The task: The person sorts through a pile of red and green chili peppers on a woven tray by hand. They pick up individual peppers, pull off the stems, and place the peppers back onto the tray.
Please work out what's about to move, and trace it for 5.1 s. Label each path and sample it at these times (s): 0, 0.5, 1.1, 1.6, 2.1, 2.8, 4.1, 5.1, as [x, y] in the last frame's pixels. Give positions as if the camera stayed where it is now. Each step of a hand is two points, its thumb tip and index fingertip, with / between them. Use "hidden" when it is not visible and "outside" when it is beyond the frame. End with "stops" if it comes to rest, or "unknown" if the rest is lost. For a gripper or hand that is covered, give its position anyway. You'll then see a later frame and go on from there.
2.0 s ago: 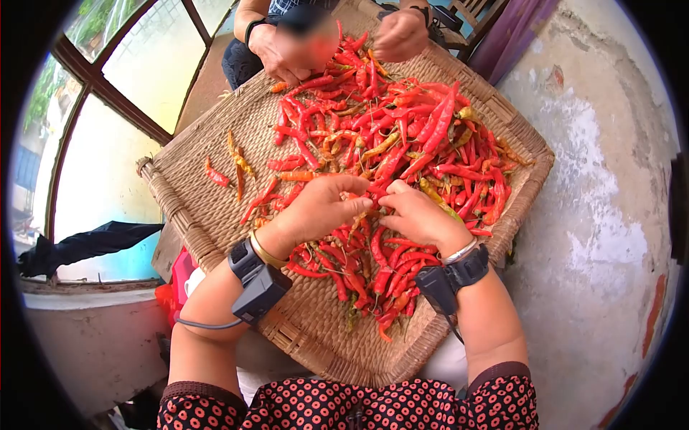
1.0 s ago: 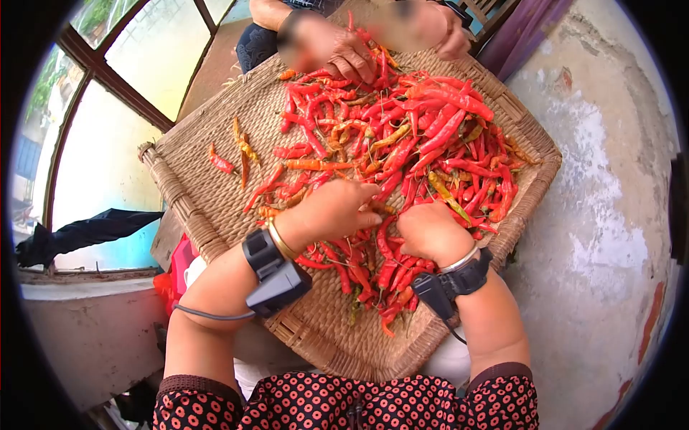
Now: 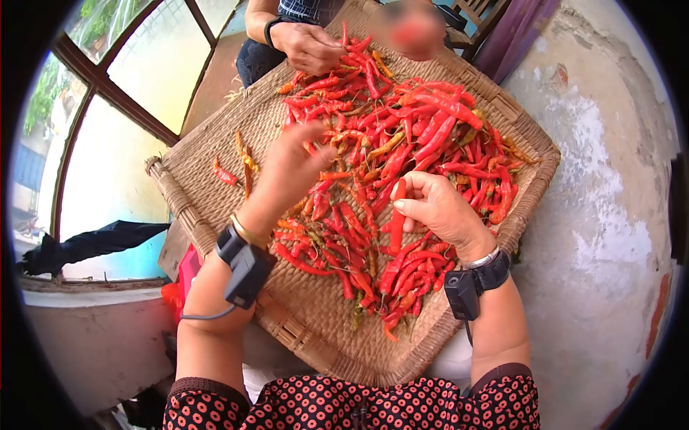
straight red chili pepper: [397, 219] [352, 142] hidden hidden hidden hidden hidden hidden
small red chili pepper: hidden hidden [373, 202] [333, 132] hidden hidden hidden hidden
tapered red chili pepper: hidden hidden hidden hidden [393, 185] [308, 127] hidden hidden
left hand: [326, 148]/[324, 132] [352, 164]/[355, 177] [368, 205]/[382, 187] [307, 127]/[317, 130] [371, 189]/[374, 169] [298, 123]/[314, 126] [301, 124]/[299, 121] [343, 173]/[337, 171]
right hand: [397, 204]/[395, 203] [419, 162]/[410, 170] [385, 218]/[378, 200] [420, 177]/[416, 148] [416, 180]/[406, 155] [421, 190]/[424, 167] [459, 185]/[470, 173] [396, 203]/[389, 178]

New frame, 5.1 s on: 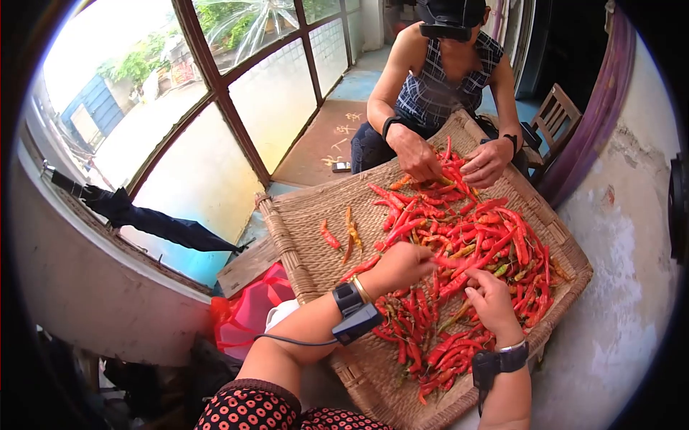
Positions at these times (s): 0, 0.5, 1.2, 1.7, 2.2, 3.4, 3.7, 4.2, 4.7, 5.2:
plump red chili pepper: hidden hidden [475, 285] [412, 207] [413, 217] [413, 217] [413, 217] hidden hidden hidden
short yellow-green chili pepper: hidden hidden hidden hidden hidden [475, 281] [468, 291] [439, 227] [416, 213] [416, 213]
left hand: [435, 267]/[429, 264] [446, 280]/[451, 274] [458, 303]/[453, 307] [414, 226]/[422, 231] [453, 301]/[455, 295] [434, 298]/[445, 288] [441, 262]/[438, 247] [430, 235]/[434, 242] [444, 309]/[448, 297] [416, 323]/[416, 313]
right hand: [465, 296]/[465, 278] [467, 296]/[461, 283] [492, 275]/[488, 275] [493, 290]/[506, 264] [488, 289]/[487, 284] [479, 289]/[478, 281] [466, 294]/[462, 290] [493, 294]/[500, 276] [475, 317]/[481, 302] [471, 326]/[478, 316]

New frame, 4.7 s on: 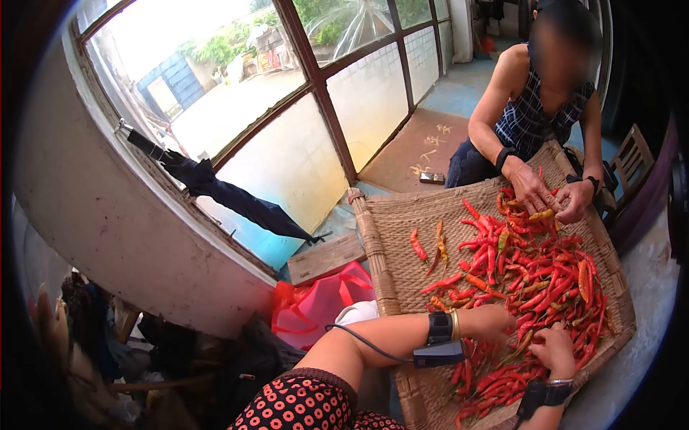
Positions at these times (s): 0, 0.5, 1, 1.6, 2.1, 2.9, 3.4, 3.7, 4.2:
left hand: [507, 338]/[514, 328] [478, 347]/[481, 337] [512, 263]/[512, 263] [525, 336]/[526, 327] [509, 270]/[513, 261] [495, 299]/[498, 294] [492, 308]/[507, 293] [486, 304]/[495, 293] [518, 335]/[530, 325]
right hand: [531, 352]/[539, 339] [524, 360]/[532, 352] [528, 349]/[531, 340] [527, 332]/[527, 326] [532, 341]/[542, 315] [521, 342]/[523, 341] [525, 347]/[527, 335] [520, 341]/[518, 334] [541, 334]/[537, 329]

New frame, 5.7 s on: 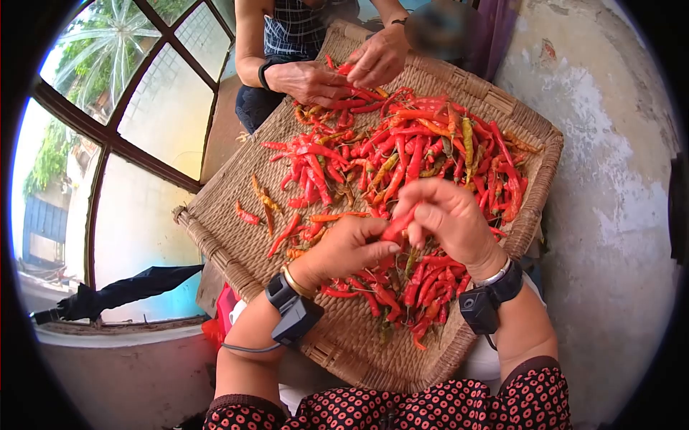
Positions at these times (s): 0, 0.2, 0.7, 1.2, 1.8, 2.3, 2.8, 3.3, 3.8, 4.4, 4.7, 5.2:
large red chili pepper: [398, 224] [336, 180] [320, 195] stops
thin yellow-green chili pepper: hidden hidden hidden hidden hidden hidden [392, 224] [350, 151] stops
long red chili pepper: [415, 161] [415, 161] [415, 161] [415, 161] [415, 161] [415, 161] [415, 161] [415, 161] [348, 179] hidden hidden hidden
glossy red chili pepper: hidden hidden hidden hidden hidden hidden hidden hidden [413, 165] [398, 176] [379, 187] hidden
left hand: [394, 252]/[397, 245] [329, 173]/[338, 166] [388, 250]/[393, 228] [389, 263]/[390, 244] [355, 194]/[348, 169] [390, 254]/[394, 231] [392, 232]/[390, 235] [339, 178]/[344, 169] [350, 180]/[358, 187] [346, 186]/[342, 168] [377, 205]/[387, 215] [336, 177]/[344, 169]
right hand: [416, 206]/[403, 203] [412, 217]/[407, 194] [420, 247]/[411, 236] [404, 251]/[405, 243] [413, 264]/[404, 249] [422, 248]/[416, 236] [399, 235]/[387, 221] [428, 206]/[430, 186] [395, 225]/[390, 209] [396, 215]/[392, 205] [390, 242]/[383, 232] [453, 179]/[459, 161]

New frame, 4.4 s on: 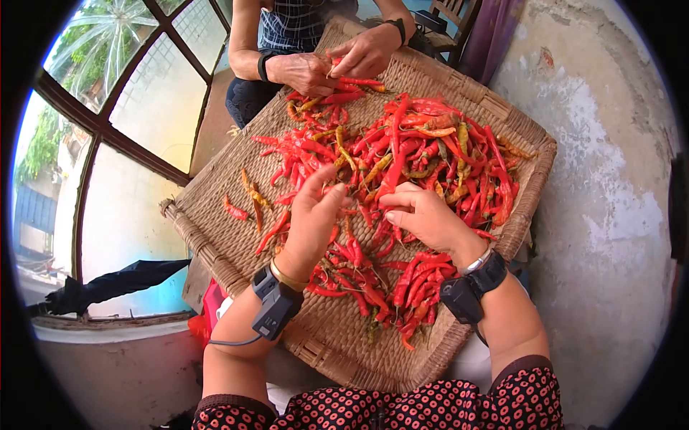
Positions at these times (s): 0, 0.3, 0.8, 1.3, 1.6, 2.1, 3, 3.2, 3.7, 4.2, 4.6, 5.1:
glossy red chili pepper: [392, 176] [373, 187] hidden hidden hidden hidden hidden hidden hidden hidden hidden hidden
mottled yellow chili pepper: hidden hidden hidden [433, 161] [417, 178] hidden hidden hidden hidden hidden hidden hidden
left hand: [339, 184]/[335, 166] [370, 205]/[379, 214] [329, 175]/[337, 167] [362, 208]/[362, 203] [373, 225]/[373, 214] [395, 247]/[396, 237] [304, 157]/[302, 139] [369, 210]/[373, 182] [334, 174]/[341, 184] [321, 163]/[327, 151] [369, 206]/[373, 185] [323, 162]/[326, 148]
right hand: [389, 216]/[384, 205] [383, 242]/[375, 232] [447, 181]/[453, 164] [430, 207]/[424, 192] [414, 225]/[409, 209] [395, 223]/[374, 219] [406, 186]/[402, 184] [396, 213]/[384, 207] [440, 166]/[440, 156] [424, 199]/[432, 192] [398, 203]/[396, 204] [424, 189]/[429, 162]

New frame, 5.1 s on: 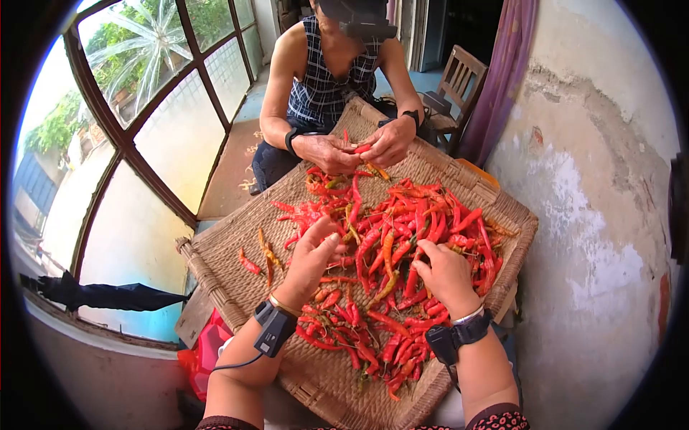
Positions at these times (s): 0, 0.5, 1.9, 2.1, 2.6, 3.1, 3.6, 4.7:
wrinkled yellow chili pepper: [385, 288] [385, 288] [385, 288] [385, 288] [393, 304] [378, 315] [344, 206] hidden
orange chili pepper: [388, 250] [388, 250] [388, 250] [388, 250] [388, 250] [388, 250] [388, 250] [401, 281]
left hand: [337, 236]/[340, 224] [336, 278]/[337, 261] [338, 241]/[337, 232] [344, 252]/[339, 232] [361, 311]/[361, 303] [361, 317]/[352, 313] [351, 250]/[349, 239] [375, 300]/[378, 300]
right hand: [417, 264]/[423, 242] [406, 272]/[410, 267] [408, 268]/[402, 258] [390, 293]/[384, 276] [404, 297]/[405, 296] [387, 307]/[388, 303] [396, 283]/[399, 280] [397, 270]/[392, 267]

